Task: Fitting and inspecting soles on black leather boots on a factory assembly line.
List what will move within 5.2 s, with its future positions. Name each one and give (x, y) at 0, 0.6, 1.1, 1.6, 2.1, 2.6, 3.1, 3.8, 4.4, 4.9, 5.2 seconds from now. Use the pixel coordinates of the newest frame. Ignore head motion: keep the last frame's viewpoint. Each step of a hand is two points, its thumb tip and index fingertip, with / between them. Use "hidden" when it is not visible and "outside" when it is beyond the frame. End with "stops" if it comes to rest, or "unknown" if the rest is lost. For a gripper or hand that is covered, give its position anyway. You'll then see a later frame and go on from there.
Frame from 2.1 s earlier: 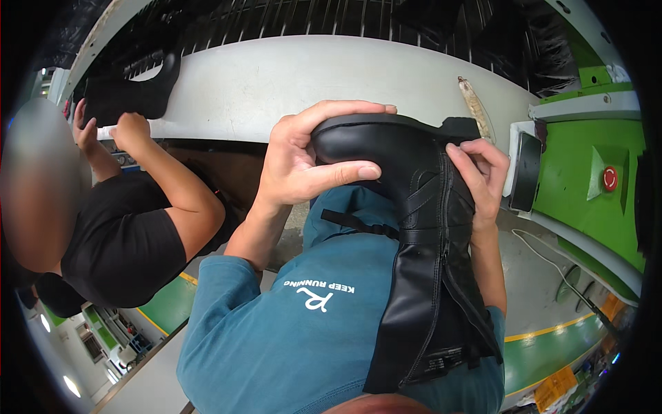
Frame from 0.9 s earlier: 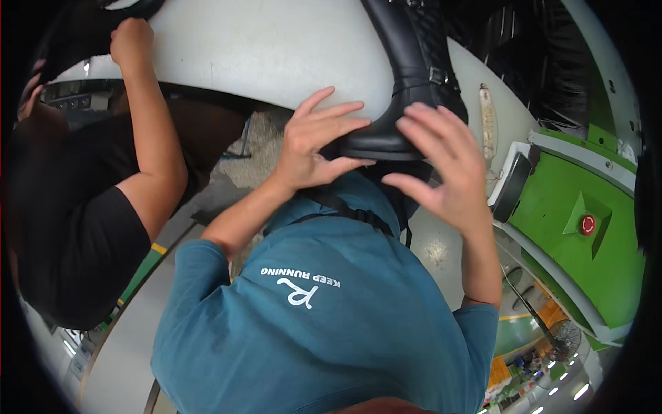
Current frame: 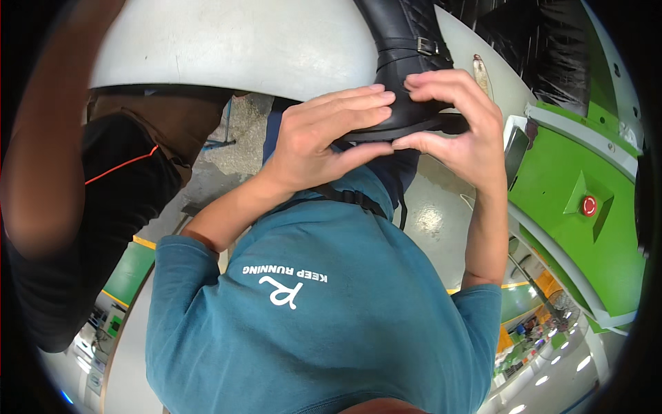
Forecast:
black quilted leather boot with buckles: (412, 57) (414, 43) (318, 45) (320, 42) (327, 51) (279, 16) (278, 32) outside (337, 32) (371, 47) (400, 57)
black rubber boot sole: (409, 130) (428, 153) (548, 168) (518, 154) (518, 144) (484, 139) (523, 177) (527, 116) (541, 147) (491, 102) (477, 115)
left hand: (379, 146)/(384, 108) (378, 158)/(388, 115) (439, 135)/(479, 65) (435, 137)/(460, 61) (433, 131)/(460, 54) (333, 37)/outside (288, 87)/outside (356, 50)/(371, 47) (373, 145)/(379, 138) (358, 117)/(322, 86) (384, 155)/outside
right hand: (402, 138)/(417, 92) (451, 92)/(447, 66) (577, 176)/(575, 96) (530, 134)/(506, 80) (528, 119)/(505, 72) (550, 168)/(530, 129) (571, 208)/(562, 166) (544, 164)/(556, 140) (515, 221)/(554, 208) (458, 141)/(512, 147) (449, 134)/(487, 134)

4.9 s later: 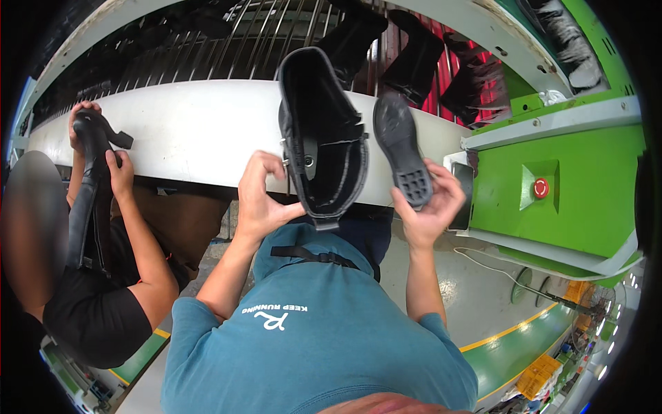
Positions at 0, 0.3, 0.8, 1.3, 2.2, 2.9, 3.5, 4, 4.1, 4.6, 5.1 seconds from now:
black quilted leather boot with buckles: (323, 140) (340, 142) (300, 164) (357, 157) (315, 156) (315, 156) (315, 156) (299, 143) (301, 143) (373, 200) (384, 203)
black rubber boot sole: (402, 150) (407, 166) (397, 154) (404, 154) (415, 153) stops
black rubber boot sole: hidden hidden hidden hidden outside outside outside (231, 130) (238, 132) stops
left hand: (313, 193)/(282, 176) (326, 212)/(276, 103) (318, 189)/(259, 88) (353, 203)/(320, 98) outside unknown
right hand: (392, 191)/(439, 177) (393, 190)/(421, 177) (374, 182)/(402, 165) (359, 176)/(383, 139) (402, 173)/(424, 157) (402, 173)/(423, 157) (402, 175)/(425, 158) (294, 110)/(314, 103) (301, 108)/(315, 105) (365, 129)/(386, 84) (376, 142)/(393, 102)

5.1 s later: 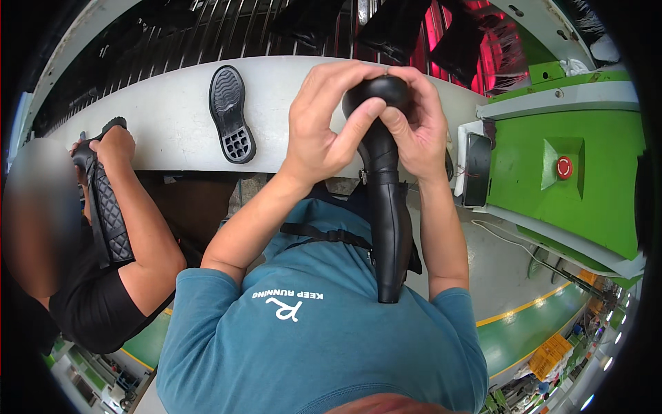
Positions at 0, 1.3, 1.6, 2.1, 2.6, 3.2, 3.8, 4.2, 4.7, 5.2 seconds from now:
black quilted leather boot with buckles: (385, 186) (371, 220) (365, 221) (361, 221) (364, 232) (362, 244) (368, 234) (369, 142) (315, 115) (313, 124)
black rubber boot sole: (232, 114) (326, 94) (326, 98) (326, 99) (327, 107) (311, 127) (317, 150) (314, 201) (317, 180) (307, 182)
left hand: (375, 103)/(372, 71) (340, 116)/(337, 65) (353, 130)/(343, 74) (355, 137)/(343, 79) (358, 144)/(342, 91) (318, 165)/(290, 109) (305, 202)/(296, 145) (296, 215)/(281, 143) (309, 195)/(295, 157) (317, 197)/(302, 155)
right hand: (375, 114)/(393, 68) (380, 157)/(339, 147) (372, 156)/(334, 146) (371, 156)/(332, 146) (370, 165)/(334, 153) (350, 196)/(376, 165) (382, 176)/(375, 153) (383, 172)/(389, 137) (336, 197)/(323, 158) (328, 181)/(327, 170)

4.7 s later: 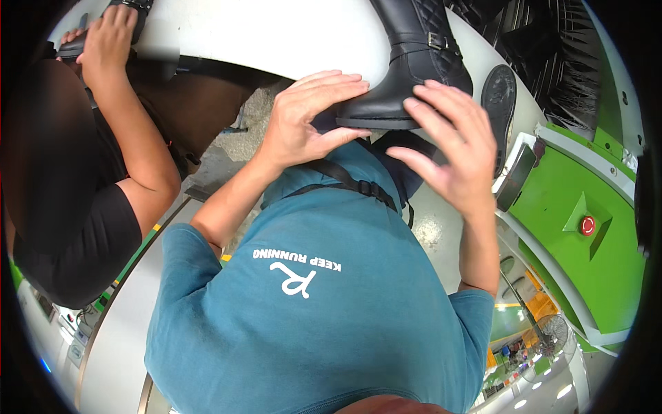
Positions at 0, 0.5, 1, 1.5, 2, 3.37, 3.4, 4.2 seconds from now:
black quilted leather boot with buckles: (422, 52) (424, 61) (421, 46) (417, 5) (362, 9) (364, 18) (362, 20) (349, 46)
black rubber boot sole: (391, 123) (384, 124) (405, 111) (431, 129) (467, 71) (433, 93) (431, 95) (365, 116)
left hand: (361, 133)/(366, 85) (373, 140)/(382, 87) (367, 119)/(375, 81) (413, 157)/(457, 120) (467, 78)/(465, 14) (397, 87)/(442, 38) (376, 83)/(430, 36) (360, 126)/(357, 59)
right hand: (398, 150)/(410, 102) (400, 129)/(411, 118) (444, 66)/(471, 41) (485, 107)/(522, 73) (552, 115)/(517, 61) (422, 126)/(487, 76) (390, 144)/(473, 76) (391, 120)/(400, 111)

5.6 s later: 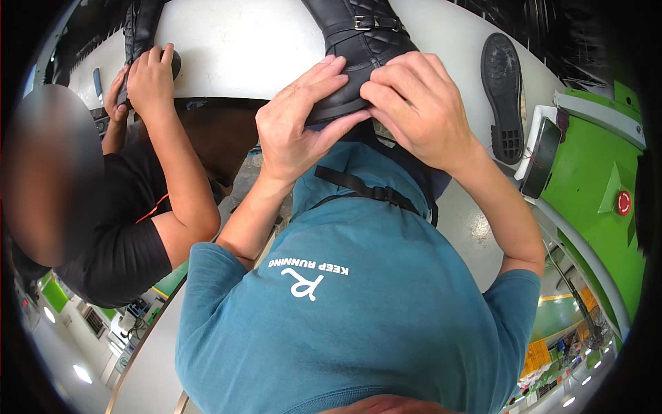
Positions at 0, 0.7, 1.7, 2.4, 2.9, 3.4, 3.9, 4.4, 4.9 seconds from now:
black quilted leather boot with buckles: (364, 41) (346, 17) (34, 255) hidden hidden hidden hidden hidden hidden
black rubber boot sole: (354, 110) (362, 76) outside hidden hidden hidden hidden hidden hidden
black leather boot with buckles: hidden hidden hidden hidden outside outside (465, 45) (489, 120) (439, 128)
left hand: (358, 112)/(343, 74) (356, 109)/(337, 89) (231, 174)/(200, 76) unknown
right hand: (375, 106)/(371, 92) (394, 108)/(394, 64) (278, 277)/(227, 178) (377, 94)/(379, 68) outside outside (503, 78)/(488, 105) (508, 169)/(511, 149) (520, 169)/(467, 122)

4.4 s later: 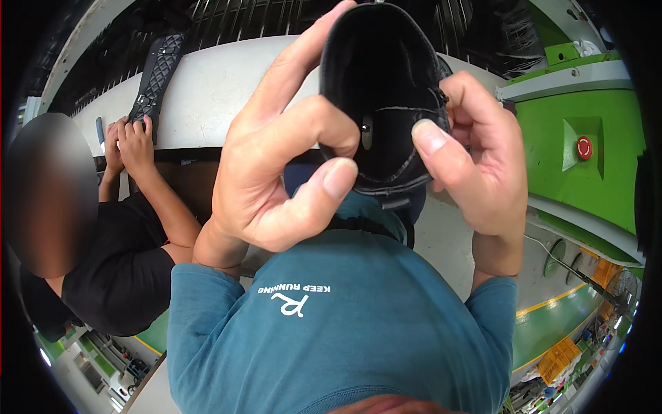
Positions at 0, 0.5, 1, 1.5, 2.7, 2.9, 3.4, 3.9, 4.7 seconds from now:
black leather boot with buckles: (383, 103) (355, 117) (299, 114) (330, 119) (393, 147) (439, 166) (423, 152) (439, 170) (404, 182)
black rubber boot sole: hidden hidden hidden hidden hidden hidden hidden outside (382, 45)
left hand: (357, 180)/(367, 140) (336, 235)/(341, 188) (330, 101)/(355, 70) (336, 77)/(347, 55) (350, 80)/(388, 131) (497, 184)/(465, 172) unknown
right hand: (416, 134)/(423, 125) (387, 111)/(376, 114) (382, 84)/(384, 118) (379, 103)/(379, 102) (380, 103)/(384, 78) (397, 96)/(375, 88) (417, 89)/(380, 93) (435, 97)/(388, 96) (426, 141)/(380, 115)

